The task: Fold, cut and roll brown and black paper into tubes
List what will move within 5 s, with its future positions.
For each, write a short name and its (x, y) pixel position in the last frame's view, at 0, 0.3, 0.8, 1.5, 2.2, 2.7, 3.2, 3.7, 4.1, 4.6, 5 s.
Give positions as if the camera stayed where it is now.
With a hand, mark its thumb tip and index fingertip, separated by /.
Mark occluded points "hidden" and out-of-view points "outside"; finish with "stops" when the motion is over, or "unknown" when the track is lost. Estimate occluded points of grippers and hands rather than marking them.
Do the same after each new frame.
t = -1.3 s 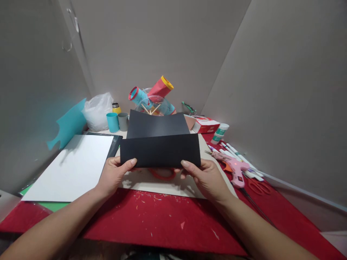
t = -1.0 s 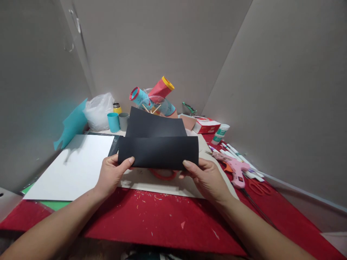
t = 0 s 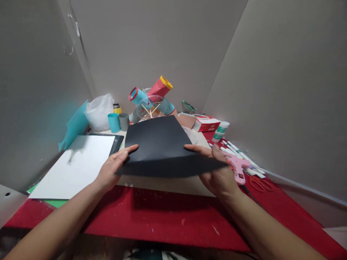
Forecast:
black paper sheet: (161, 147) (168, 174) (169, 192) (167, 197) (166, 206) (168, 212) (161, 218) (173, 218) (170, 221) (165, 235) (160, 234)
left hand: (129, 151)/(137, 147) (140, 169)/(144, 159) (144, 169)/(145, 169) (139, 168)/(141, 165) (132, 169)/(133, 171) (132, 156)/(133, 171) (162, 168)/(161, 173) (168, 173)/(159, 184) (166, 177)/(159, 189) (165, 190)/(161, 198) (163, 189)/(153, 196)
right hand: (208, 143)/(188, 144) (195, 145)/(190, 139) (181, 161)/(178, 159) (183, 168)/(179, 164) (185, 168)/(187, 172) (184, 170)/(183, 175) (179, 174)/(178, 182) (180, 170)/(176, 174) (180, 173)/(176, 176) (174, 163)/(171, 167) (163, 187)/(179, 193)

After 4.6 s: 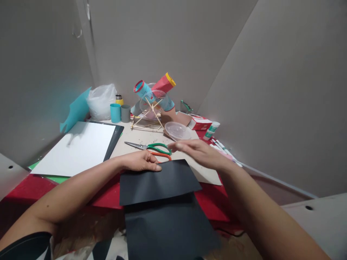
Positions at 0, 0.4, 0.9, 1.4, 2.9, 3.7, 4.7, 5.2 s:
black paper sheet: (162, 204) (157, 204) (176, 183) (174, 178) (170, 177) (162, 172) (166, 178) (162, 173)
left hand: (164, 169)/(159, 177) (162, 169)/(152, 176) (153, 144)/(146, 154) (146, 150)/(154, 142) unknown
right hand: (174, 148)/(170, 153) (162, 168)/(174, 174) (183, 151)/(195, 157) (185, 149)/(195, 155) (182, 145)/(184, 153) (196, 124)/(181, 129) (183, 143)/(179, 137) (182, 148)/(180, 146)

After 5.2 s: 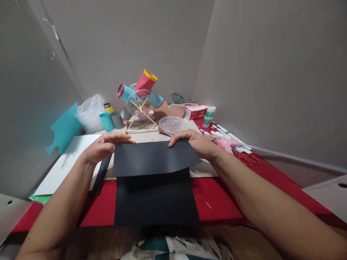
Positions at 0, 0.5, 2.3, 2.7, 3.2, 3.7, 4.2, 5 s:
black paper sheet: (155, 181) (155, 197) (158, 175) (154, 188) (136, 173) (114, 140) (128, 158) (141, 171)
scissors with green and orange handles: hidden (148, 151) (148, 151) (148, 151) (148, 153) (148, 155) (167, 167) (175, 131)
left hand: (119, 152)/(131, 141) (137, 149)/(139, 154) (138, 141)/(141, 147) (141, 145)/(142, 152) (122, 135)/(121, 141) (101, 127)/(106, 130) (112, 130)/(114, 136) (124, 138)/(127, 142)
right hand: (172, 148)/(170, 147) (166, 160)/(162, 162) (168, 144)/(175, 153) (166, 157)/(179, 165) (166, 153)/(182, 160) (160, 159)/(157, 157) (175, 170)/(169, 161) (178, 135)/(182, 131)

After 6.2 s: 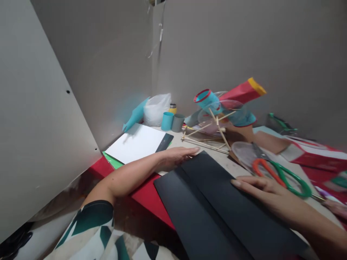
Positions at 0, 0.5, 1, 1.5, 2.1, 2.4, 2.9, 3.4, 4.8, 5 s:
black paper sheet: (220, 213) (213, 175) (212, 156) (221, 157) (227, 145) (227, 145) (240, 143) (257, 139) (251, 140) (250, 140)
left hand: (199, 150)/(199, 162) (195, 138)/(194, 145) (185, 129)/(188, 133) (198, 147)/(196, 140) (202, 151)/(199, 152) (203, 153)/(204, 153) (203, 142)/(205, 132) (205, 157)/(217, 149) (199, 134)/(186, 131) (202, 136)/(195, 125)
right hand: (227, 182)/(234, 194) (288, 154)/(265, 155) (244, 174)/(251, 147) (254, 173)/(245, 160) (265, 161)/(260, 167) (265, 159)/(258, 158) (279, 157)/(275, 162) (303, 157)/(295, 161) (298, 164)/(282, 173) (295, 165)/(280, 175)

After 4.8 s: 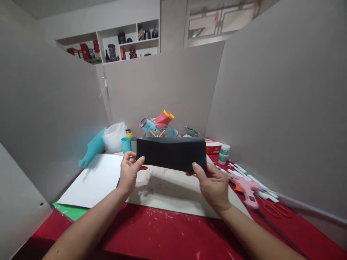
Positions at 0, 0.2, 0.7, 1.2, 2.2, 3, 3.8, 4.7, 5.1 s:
black paper sheet: (171, 154) (172, 154) (173, 159) (166, 180) (166, 220) (162, 202) (163, 209) (163, 209) (164, 196)
left hand: (144, 157)/(137, 156) (146, 158)/(143, 150) (146, 160)/(146, 156) (137, 150)/(142, 155) (157, 176)/(156, 182) (161, 171)/(164, 161) (174, 190)/(172, 175) (170, 190)/(169, 173) (169, 239)/(171, 205)
right hand: (192, 163)/(191, 170) (192, 164)/(191, 172) (205, 155)/(204, 147) (190, 160)/(188, 164) (175, 181)/(184, 193) (174, 180)/(178, 180) (169, 201)/(171, 183) outside/(184, 238) (202, 216)/(195, 210)

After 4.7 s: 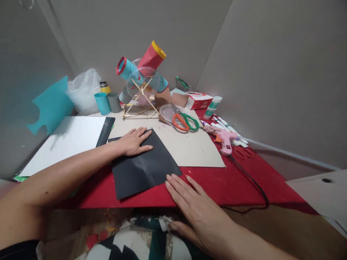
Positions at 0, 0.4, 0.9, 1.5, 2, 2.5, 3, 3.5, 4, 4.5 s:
black paper sheet: (144, 166) (144, 156) (143, 158) (140, 154) (142, 155) (140, 155) (139, 149) (139, 158) (144, 163) (146, 164)
left hand: (152, 148)/(151, 132) (148, 192)/(151, 163) (130, 188)/(147, 176) (151, 196)/(161, 168) (132, 182)/(143, 172) (116, 176)/(126, 159) (168, 201)/(170, 167) (122, 140)/(113, 120) (120, 153)/(134, 137) (137, 164)/(138, 147)
right hand: (172, 222)/(162, 187) (183, 170)/(175, 164) (159, 142)/(159, 133) (171, 130)/(165, 127) (168, 137)/(164, 134) (167, 142)/(165, 140) (157, 143)/(155, 132) (153, 150)/(152, 137) (156, 151)/(145, 145) (155, 151)/(147, 149)

